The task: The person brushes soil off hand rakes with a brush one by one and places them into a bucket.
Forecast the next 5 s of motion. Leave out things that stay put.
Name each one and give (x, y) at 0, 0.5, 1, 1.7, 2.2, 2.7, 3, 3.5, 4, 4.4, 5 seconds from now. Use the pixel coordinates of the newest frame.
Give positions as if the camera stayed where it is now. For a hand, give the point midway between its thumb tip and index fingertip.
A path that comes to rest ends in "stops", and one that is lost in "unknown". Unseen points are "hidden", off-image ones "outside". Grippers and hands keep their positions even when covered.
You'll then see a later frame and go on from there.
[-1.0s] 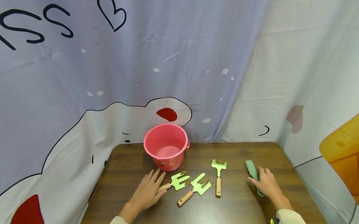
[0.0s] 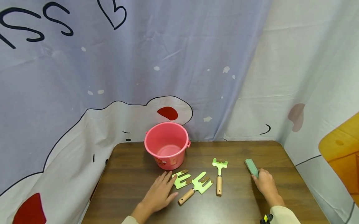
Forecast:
green cleaning brush: (256, 174) (256, 173) (255, 168) (244, 163) (239, 162) (239, 164) (239, 164) (241, 165) (243, 168) stops
left hand: (177, 182) (180, 181) (177, 180) (169, 180) (169, 180) (172, 181) (172, 181) (171, 182) (170, 180) (171, 178) (175, 176)
right hand: (254, 172) (255, 171) (254, 167) (244, 163) (239, 162) (239, 165) (240, 165) (240, 166) (243, 169) stops

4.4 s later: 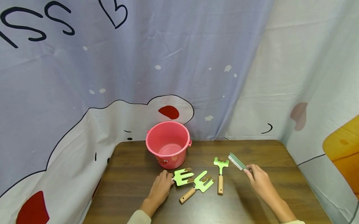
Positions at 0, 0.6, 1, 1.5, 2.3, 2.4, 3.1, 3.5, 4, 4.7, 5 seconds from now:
green cleaning brush: (245, 167) (244, 167) (242, 168) (236, 166) (228, 161) (227, 161) (217, 161) (214, 161) (215, 161) (219, 160) (223, 161)
green three-pronged hand rake with wooden handle: (174, 179) (178, 176) (182, 173) (189, 168) (193, 158) (194, 157) stops
left hand: (173, 177) (176, 175) (180, 172) (185, 167) (190, 157) (191, 157) (193, 156) (194, 154) (192, 153) stops
right hand: (244, 168) (243, 168) (242, 168) (236, 168) (229, 163) (227, 163) (217, 163) (215, 162) (215, 162) (220, 162) (224, 161)

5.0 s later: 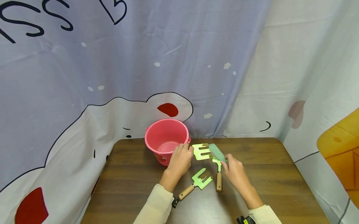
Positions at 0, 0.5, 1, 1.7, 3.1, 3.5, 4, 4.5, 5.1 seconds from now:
green cleaning brush: (222, 158) (222, 156) (211, 158) (209, 158) (218, 156) (224, 157) (219, 155) (212, 158) (215, 158)
right hand: (222, 159) (223, 157) (211, 160) (210, 160) (220, 158) (224, 158) (220, 157) (212, 160) (216, 159)

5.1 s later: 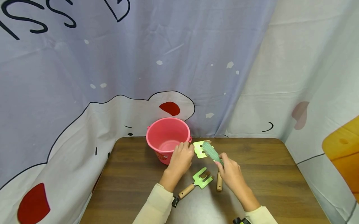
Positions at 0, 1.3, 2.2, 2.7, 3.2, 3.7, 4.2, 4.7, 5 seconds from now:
green cleaning brush: (216, 157) (228, 156) (218, 156) (219, 158) (228, 157) (224, 155) (209, 159) (210, 159) (215, 157)
right hand: (217, 159) (228, 157) (218, 158) (219, 159) (228, 158) (224, 157) (210, 160) (211, 161) (216, 160)

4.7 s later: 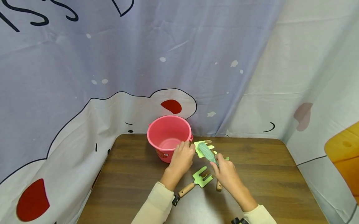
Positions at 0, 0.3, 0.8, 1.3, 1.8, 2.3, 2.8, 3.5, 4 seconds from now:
green cleaning brush: (211, 158) (216, 156) (225, 155) (222, 154) (213, 153) (212, 154) (217, 153) (221, 152) (227, 153)
right hand: (212, 161) (217, 159) (225, 157) (222, 155) (214, 155) (213, 156) (218, 156) (222, 155) (227, 154)

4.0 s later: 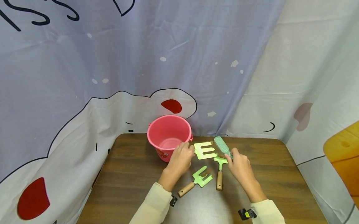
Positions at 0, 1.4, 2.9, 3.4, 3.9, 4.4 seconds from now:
green cleaning brush: (227, 152) (215, 154) (224, 150) (215, 153) (222, 152) (230, 153)
right hand: (227, 154) (217, 157) (224, 152) (216, 156) (223, 155) (231, 155)

